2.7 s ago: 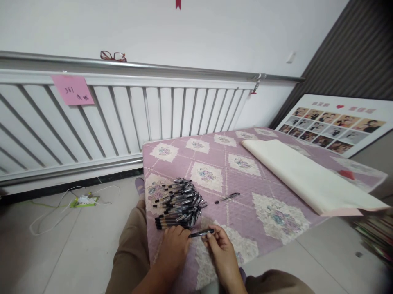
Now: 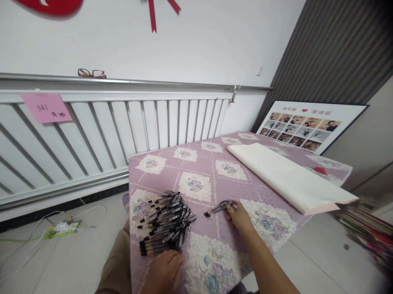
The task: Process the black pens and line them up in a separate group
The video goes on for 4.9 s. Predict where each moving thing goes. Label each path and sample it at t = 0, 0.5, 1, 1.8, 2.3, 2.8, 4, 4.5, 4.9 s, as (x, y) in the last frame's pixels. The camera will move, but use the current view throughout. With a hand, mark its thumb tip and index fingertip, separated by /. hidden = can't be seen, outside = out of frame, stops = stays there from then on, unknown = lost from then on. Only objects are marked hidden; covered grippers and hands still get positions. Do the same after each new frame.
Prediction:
black gel pen: hidden hidden (159, 248) (168, 257) (170, 260) (171, 260) (172, 258) (171, 259) (172, 262)
left hand: (177, 263)/(185, 260) (176, 266)/(185, 262) (165, 255)/(174, 250) (167, 258)/(169, 256) (168, 261)/(170, 261) (169, 263)/(172, 261) (168, 261)/(174, 255) (170, 263)/(175, 257) (171, 264)/(175, 261)
right hand: (227, 205)/(229, 201) (222, 218)/(223, 214) (193, 235)/(191, 230) (191, 240)/(183, 231) (190, 242)/(183, 238) (191, 229)/(189, 227) (185, 257)/(183, 254) (184, 260)/(181, 257) (183, 261)/(181, 258)

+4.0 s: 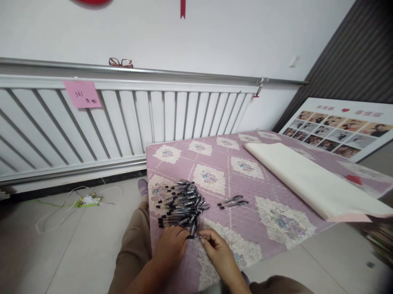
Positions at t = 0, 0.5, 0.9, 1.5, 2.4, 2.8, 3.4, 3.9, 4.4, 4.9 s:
right hand: (201, 238)/(198, 235) (200, 240)/(197, 237) (199, 241)/(197, 238) (198, 241)/(196, 245) (196, 240)/(195, 247) (198, 240)/(194, 241) (197, 240)/(195, 240) (199, 239)/(198, 246) (199, 239)/(198, 243) (199, 241)/(197, 237)

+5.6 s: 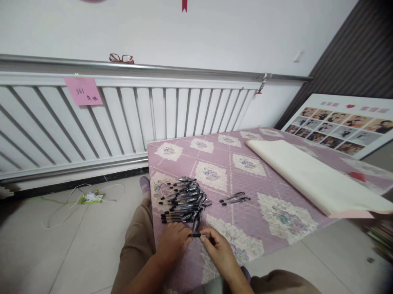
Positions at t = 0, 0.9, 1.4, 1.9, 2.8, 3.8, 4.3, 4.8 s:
black gel pen: (192, 234) (192, 234) (192, 235) (192, 234) (192, 235) (186, 225) (192, 230) (192, 231)
clear pen cap with black clip: hidden hidden hidden (196, 226) (196, 226) (199, 225) (214, 227) (214, 228)
left hand: (190, 236)/(191, 235) (188, 234)/(189, 234) (189, 235)/(190, 236) (188, 236)/(190, 236) (188, 236)/(192, 234) (183, 228)/(189, 220) (185, 234)/(194, 226) (185, 234)/(194, 227)
right hand: (202, 235)/(199, 235) (202, 234)/(200, 237) (202, 234)/(201, 240) (203, 237)/(200, 231) (203, 235)/(201, 238) (196, 231)/(198, 218) (214, 225)/(216, 218) (212, 227)/(214, 221)

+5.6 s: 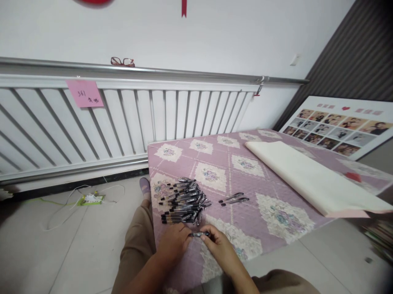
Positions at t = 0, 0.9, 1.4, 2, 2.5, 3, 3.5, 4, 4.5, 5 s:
black gel pen: (193, 234) (194, 234) (201, 234) (238, 209) (237, 206) stops
black gel pen: hidden hidden hidden (178, 223) (178, 223) (178, 223) (180, 220) (182, 222) (184, 226) (183, 228)
clear pen cap with black clip: (204, 234) (205, 234) (213, 232) hidden hidden hidden hidden hidden hidden hidden
left hand: (188, 236)/(190, 237) (189, 234)/(190, 236) (191, 242)/(195, 230) (192, 240)/(196, 237) (191, 240)/(196, 237) (190, 240)/(195, 237) (182, 227)/(189, 219) (180, 226)/(186, 217) (180, 225)/(187, 216) (180, 229)/(184, 215)
right hand: (202, 234)/(200, 233) (203, 235)/(200, 235) (210, 231)/(208, 229) (249, 203)/(252, 201) (246, 199)/(247, 199) (251, 202)/(254, 201) (200, 220)/(197, 218) (195, 224)/(193, 224) (191, 229)/(191, 225) (197, 224)/(196, 220)

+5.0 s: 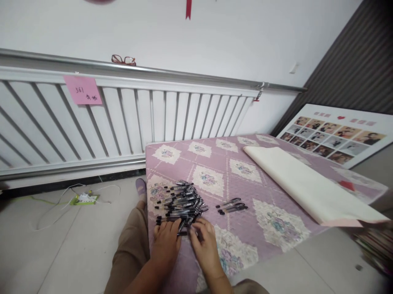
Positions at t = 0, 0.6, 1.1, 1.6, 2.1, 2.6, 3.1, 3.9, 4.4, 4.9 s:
black gel pen: (179, 234) (177, 251) (186, 243) (187, 243) (188, 243) (187, 243) (186, 246) (187, 247) (187, 247) (188, 244)
left hand: (175, 235)/(180, 220) (172, 251)/(179, 238) (181, 246)/(189, 241) (180, 247)/(190, 238) (180, 247)/(190, 239) (181, 248)/(190, 240) (184, 246)/(190, 244) (184, 245)/(190, 246) (183, 245)/(190, 245) (182, 244)/(187, 240)
right hand: (193, 230)/(192, 226) (197, 238)/(195, 238) (200, 240)/(195, 239) (207, 237)/(203, 231) (201, 238)/(199, 236) (197, 241)/(195, 238) (196, 246)/(193, 245) (194, 249)/(193, 250) (194, 250)/(190, 247) (197, 246)/(195, 245)

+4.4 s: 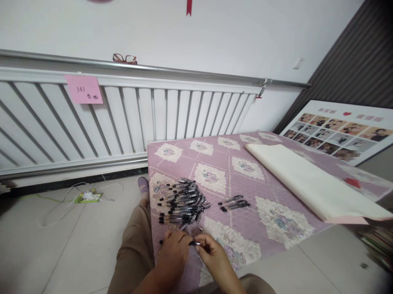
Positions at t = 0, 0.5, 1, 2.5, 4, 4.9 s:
right hand: (197, 246)/(193, 242) (199, 242)/(198, 241) (198, 243)/(197, 237) (198, 239)/(199, 247) (199, 240)/(198, 241) (202, 236)/(200, 233)

